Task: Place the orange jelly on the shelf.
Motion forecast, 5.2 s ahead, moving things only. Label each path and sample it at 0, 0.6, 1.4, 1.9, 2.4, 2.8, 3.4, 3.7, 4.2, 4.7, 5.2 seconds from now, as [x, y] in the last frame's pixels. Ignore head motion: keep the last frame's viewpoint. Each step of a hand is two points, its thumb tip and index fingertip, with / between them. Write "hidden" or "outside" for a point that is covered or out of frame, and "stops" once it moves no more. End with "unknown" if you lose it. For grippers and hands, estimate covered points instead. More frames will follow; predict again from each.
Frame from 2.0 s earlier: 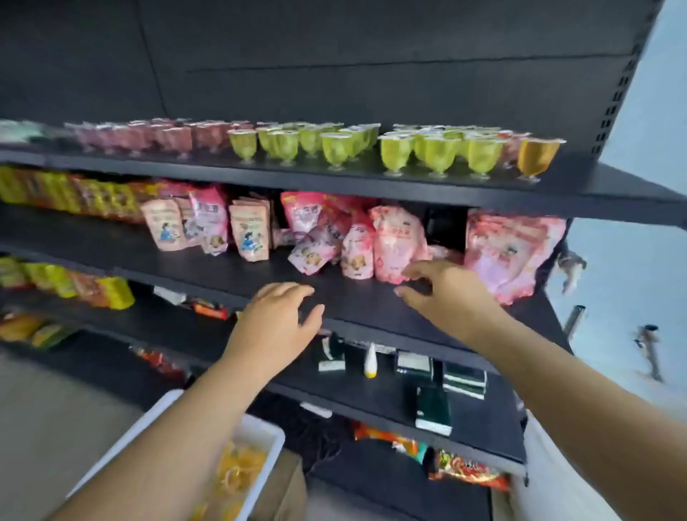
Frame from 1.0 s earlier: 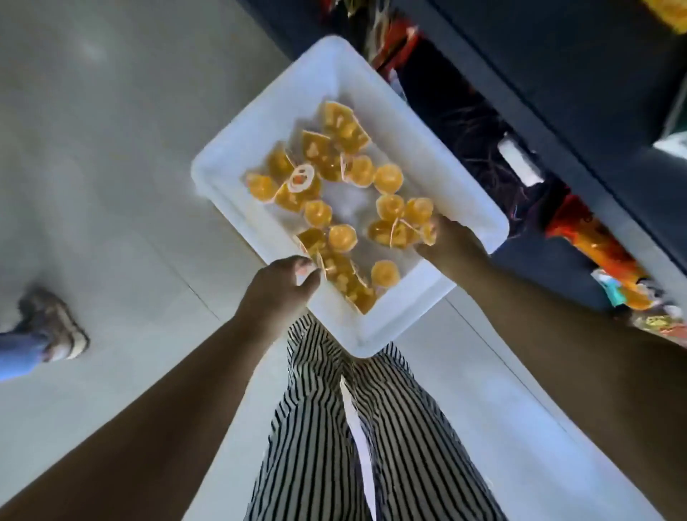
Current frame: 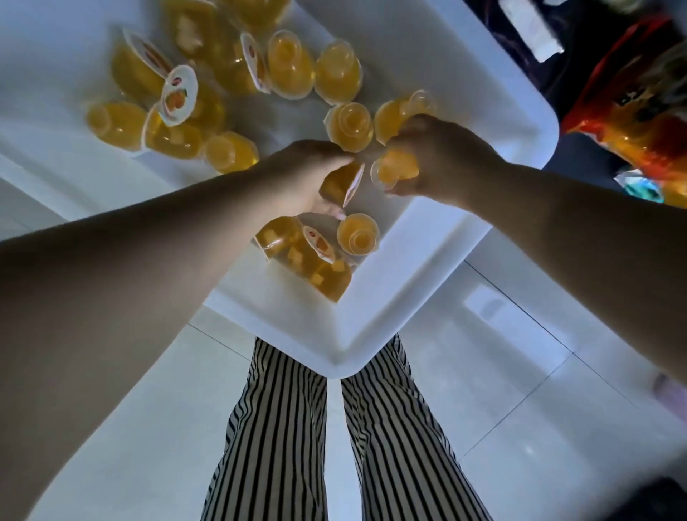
orange jelly cup: [340, 185] [321, 150] hidden hidden hidden hidden hidden hidden hidden hidden hidden
orange jelly cup: [396, 168] [414, 119] hidden hidden hidden hidden hidden hidden hidden hidden hidden
left hand: [347, 220]/[358, 158] [347, 160]/[310, 124] unknown
right hand: [379, 185]/[387, 146] [417, 100]/[414, 103] unknown

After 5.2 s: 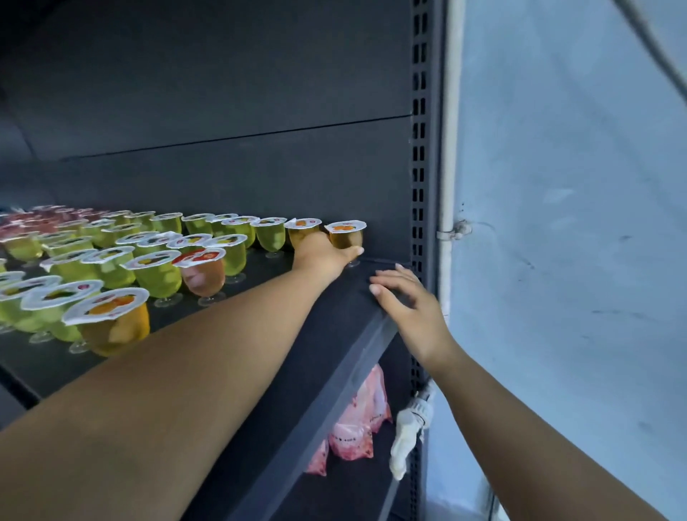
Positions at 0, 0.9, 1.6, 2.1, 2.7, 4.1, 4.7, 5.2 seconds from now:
orange jelly cup: outside outside outside outside outside outside outside [218, 463]
left hand: [362, 242]/[342, 245] outside outside outside outside outside outside [40, 439]/[76, 389]
right hand: [370, 287]/[363, 279] outside outside outside outside outside outside [177, 476]/[247, 402]

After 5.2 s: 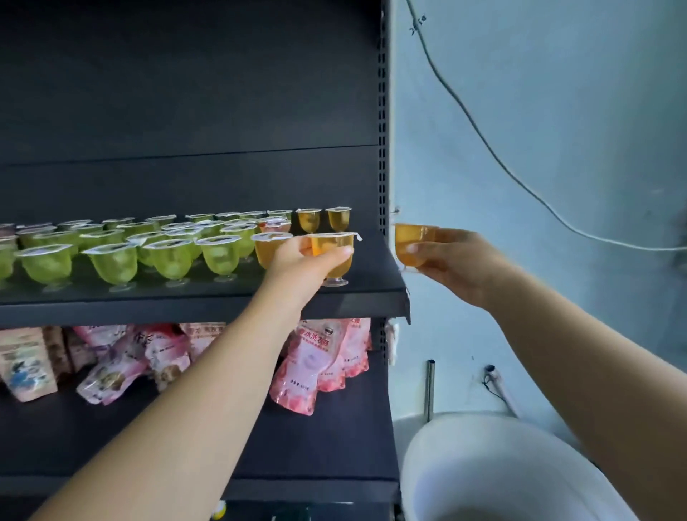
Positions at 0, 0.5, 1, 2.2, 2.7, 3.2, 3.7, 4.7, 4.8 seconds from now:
orange jelly cup: [333, 255] [342, 245] [328, 229] [308, 222] stops
orange jelly cup: [413, 245] [375, 225] [364, 217] stops
left hand: [355, 245]/[338, 241] [360, 245]/[332, 238] [347, 228]/[310, 236] [338, 254]/[323, 246] outside outside outside outside outside
right hand: [403, 250]/[405, 236] [369, 231]/[371, 217] [363, 227]/[365, 218] [361, 247]/[359, 228] outside outside outside outside outside

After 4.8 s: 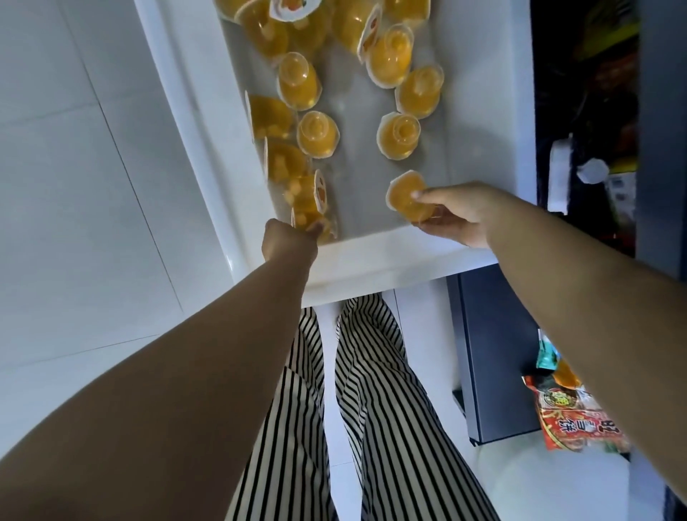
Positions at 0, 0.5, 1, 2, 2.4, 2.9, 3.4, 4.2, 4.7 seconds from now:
orange jelly cup: [311, 223] [311, 179] hidden hidden hidden hidden hidden hidden hidden
orange jelly cup: [410, 197] [436, 137] hidden hidden hidden hidden hidden hidden hidden
left hand: [323, 217]/[296, 230] [312, 170]/[311, 172] unknown
right hand: [407, 195]/[414, 202] [437, 141]/[415, 134] unknown

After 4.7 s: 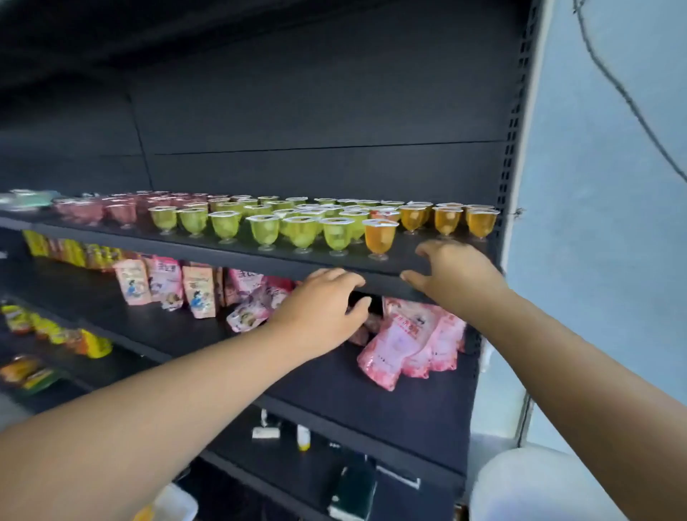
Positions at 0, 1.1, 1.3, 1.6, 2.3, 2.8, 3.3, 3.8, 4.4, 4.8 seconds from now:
orange jelly cup: outside outside outside outside outside outside [58, 487] outside [105, 239] [354, 247]
orange jelly cup: outside outside outside outside outside outside [95, 473] [36, 328] [147, 239] [425, 252]
left hand: [370, 287]/[368, 266] outside outside outside outside outside [51, 482]/[68, 489] outside/[1, 332] [109, 245]/[121, 237] [363, 253]/[364, 232]
right hand: [399, 269]/[416, 251] outside/[100, 513] outside outside outside outside [97, 471]/[92, 472] [32, 325]/[45, 326] [130, 235]/[163, 231] [415, 244]/[421, 244]

